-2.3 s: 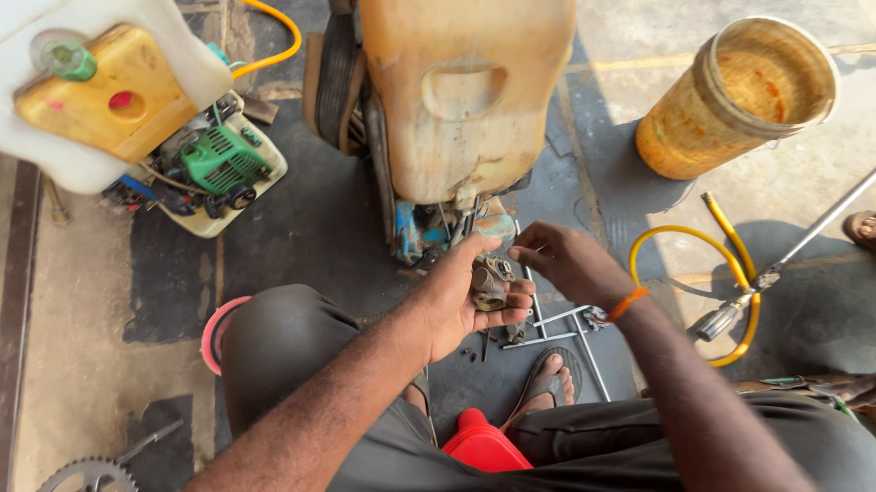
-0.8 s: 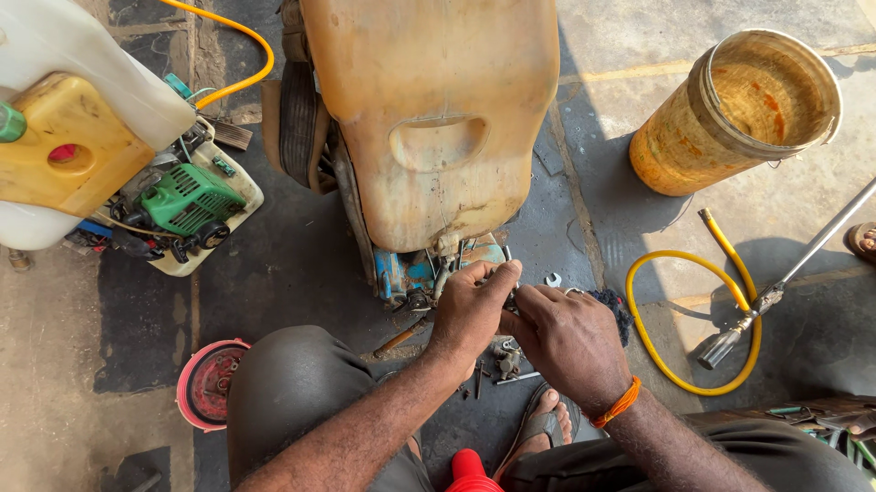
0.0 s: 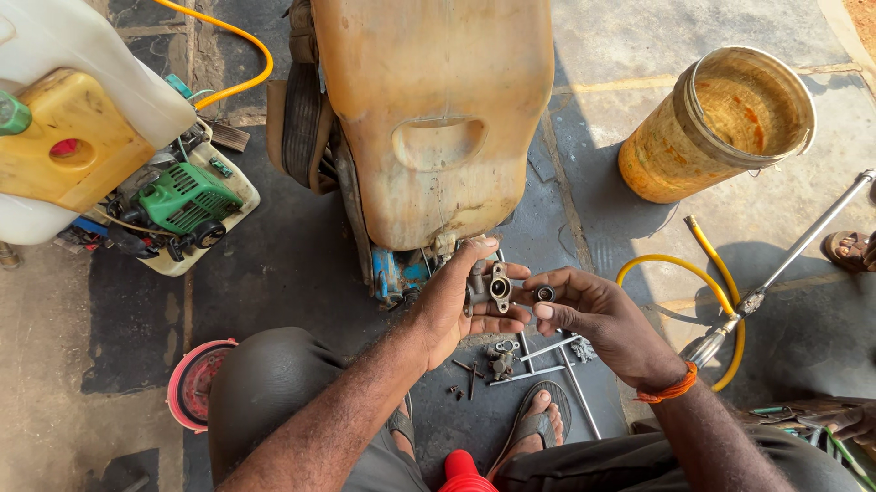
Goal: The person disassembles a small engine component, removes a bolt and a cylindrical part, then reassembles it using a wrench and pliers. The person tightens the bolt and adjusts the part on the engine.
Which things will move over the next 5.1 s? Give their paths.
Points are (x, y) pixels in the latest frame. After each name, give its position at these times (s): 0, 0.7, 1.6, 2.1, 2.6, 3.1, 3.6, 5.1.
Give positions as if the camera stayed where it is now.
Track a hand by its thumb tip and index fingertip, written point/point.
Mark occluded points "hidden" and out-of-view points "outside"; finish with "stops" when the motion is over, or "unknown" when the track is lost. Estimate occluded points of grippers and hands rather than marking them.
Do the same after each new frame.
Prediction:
flanged metal pump housing: (493, 288) (480, 286) (481, 331) (473, 319) (465, 283) (450, 280) (453, 278) (482, 301)
small cylindrical metal sleeve: (545, 294) hidden hidden (551, 321) (457, 375) (414, 400) stops
small metal valve with red lever: hidden hidden (580, 342) (580, 342) (580, 342) (580, 342) (580, 342) (571, 317)
left hand: (488, 244)/(519, 274) (474, 247)/(504, 270) (512, 293)/(506, 334) (493, 270)/(506, 304) (462, 244)/(476, 265) (442, 238)/(460, 263) (440, 231)/(466, 267) (478, 267)/(483, 280)
right hand: (541, 311)/(526, 293) (528, 309)/(518, 300) (516, 364)/(497, 327) (522, 347)/(529, 311) (475, 364)/(475, 358) (451, 383)/(449, 364) (659, 259)/(662, 259) (579, 289)/(606, 274)

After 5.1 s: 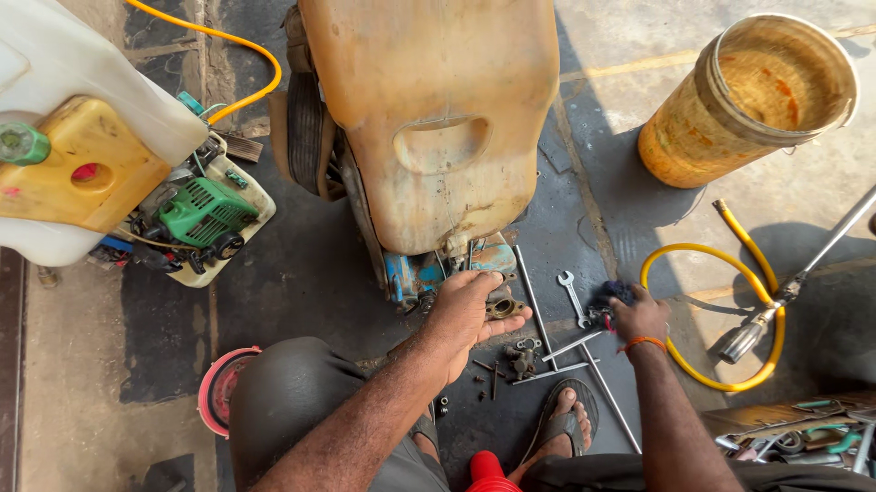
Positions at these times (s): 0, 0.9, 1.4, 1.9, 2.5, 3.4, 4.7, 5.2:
flanged metal pump housing: (502, 309) (460, 289) (480, 287) (483, 280) (482, 273) (478, 277) (428, 248) (446, 297)
left hand: (496, 274)/(502, 287) (455, 273)/(459, 258) (473, 272)/(474, 258) (472, 267)/(476, 258) (465, 258)/(473, 252) (461, 253)/(474, 250) (405, 224)/(422, 217) (473, 298)/(480, 292)
right hand: (607, 289)/(635, 271) (494, 289)/(485, 297) (513, 289)/(497, 286) (514, 285)/(500, 287) (512, 286)/(502, 282) (504, 292)/(496, 286) (496, 303)/(480, 303) (495, 310)/(490, 297)

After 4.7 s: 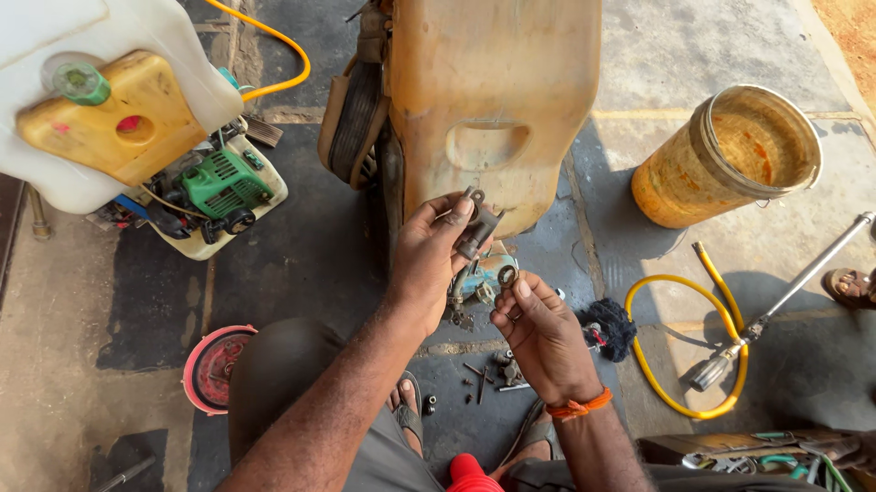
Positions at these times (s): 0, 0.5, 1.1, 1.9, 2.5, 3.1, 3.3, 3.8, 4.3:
flanged metal pump housing: (476, 227) (484, 274) (177, 320) (209, 290) (493, 308) (519, 302) (523, 295) (558, 313) (483, 322)
dark cotton waste rag: (609, 328) (609, 328) (609, 328) (609, 328) (609, 328) (604, 315) (617, 319) (619, 345) (619, 345)
left hand: (463, 201)/(472, 200) (513, 274)/(512, 274) (165, 284)/(172, 277) (185, 260)/(203, 262) (496, 264)/(509, 280) (522, 263)/(523, 289) (526, 258)/(528, 280) (562, 268)/(562, 286) (487, 284)/(487, 289)
right hand: (527, 284)/(512, 283) (525, 290)/(521, 279) (571, 300)/(570, 279) (617, 340)/(623, 302) (612, 371)/(610, 327) (587, 328)/(616, 298) (603, 318)/(610, 318) (650, 294)/(686, 278) outside/(837, 441)

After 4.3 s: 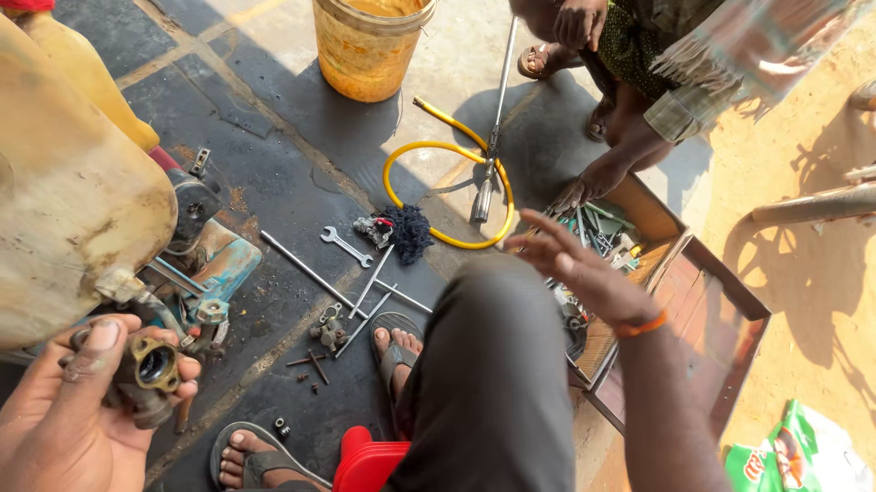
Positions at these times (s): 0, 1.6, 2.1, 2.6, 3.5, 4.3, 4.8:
flanged metal pump housing: (145, 376) hidden (93, 375) (94, 386) (199, 316) (175, 302) (171, 300)
right hand: (557, 261)/(519, 214) (564, 262)/(569, 248) stops

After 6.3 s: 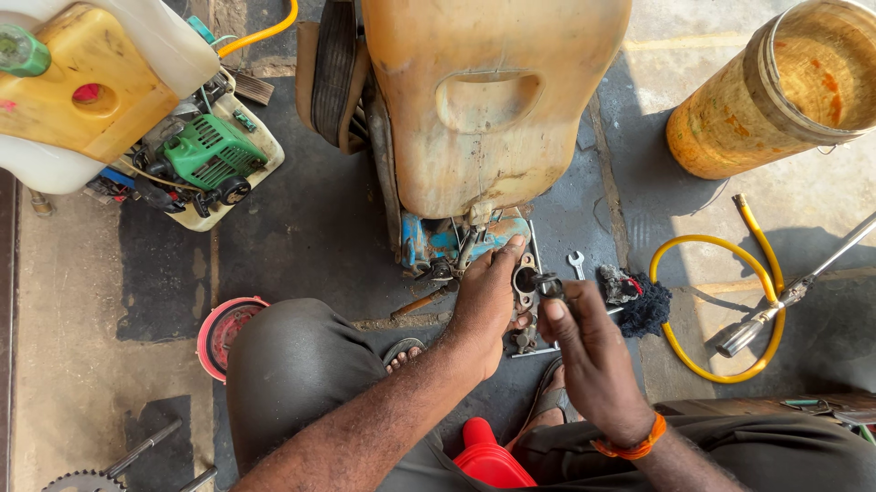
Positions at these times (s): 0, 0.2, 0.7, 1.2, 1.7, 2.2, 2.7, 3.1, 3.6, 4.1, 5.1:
flanged metal pump housing: (526, 279) (522, 279) (525, 290) (521, 288) (543, 287) (547, 292) (545, 296) (541, 293) (544, 291) (539, 287) (597, 254)
green-handled screwdriver: (546, 295) (573, 292) (588, 314) (647, 292) (572, 330) (570, 334) (570, 337) (570, 338) (576, 335) (604, 347) hidden
black rubber seal ring: (549, 286) (570, 280) (576, 248) (582, 216) (588, 185) stops
left hand: (515, 242)/(522, 271) (515, 240)/(519, 268) (524, 247)/(526, 269) (531, 247)/(533, 269) (540, 249)/(541, 266) (544, 256)/(545, 274) (546, 261)/(546, 280) (540, 259)/(541, 279) (543, 259)/(544, 279) (539, 251)/(553, 271) (522, 221)/(511, 224)
right hand: (552, 309)/(546, 304) (575, 301)/(558, 296) (602, 288)/(575, 297) (662, 271)/(623, 277) (572, 310)/(543, 324) (564, 307)/(544, 331) (567, 308)/(562, 335) (568, 308)/(556, 333) (575, 306)/(561, 332) (598, 319)/(582, 340) (612, 242)/(590, 246)

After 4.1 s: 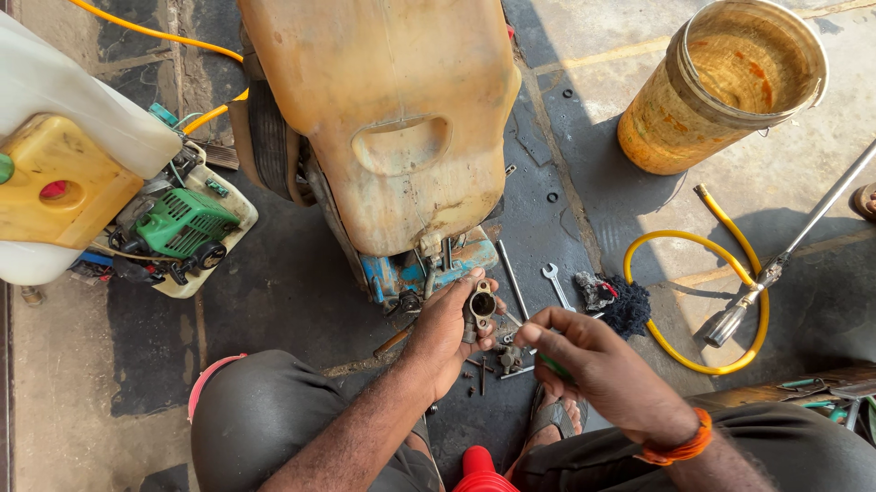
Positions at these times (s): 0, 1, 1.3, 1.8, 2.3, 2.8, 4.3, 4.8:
flanged metal pump housing: (480, 306) (555, 264) (563, 194) (574, 208) (579, 230) (575, 298) (520, 346) (521, 352)
green-handled screwdriver: (545, 355) hidden hidden hidden hidden hidden (559, 357) (561, 377)
left hand: (473, 272)/(493, 289) (459, 245)/(458, 248) (431, 247)/(442, 252) (448, 258)/(456, 265) (471, 261)/(479, 268) (537, 336)/(497, 261) (526, 370)/(524, 327) (517, 372)/(522, 328)
right hand: (534, 330)/(526, 352) (567, 250)/(548, 257) (558, 198)/(573, 185) (560, 215)/(576, 203) (586, 210)/(579, 213) (581, 264)/(535, 289) (557, 378)/(563, 343) (544, 385)/(559, 374)

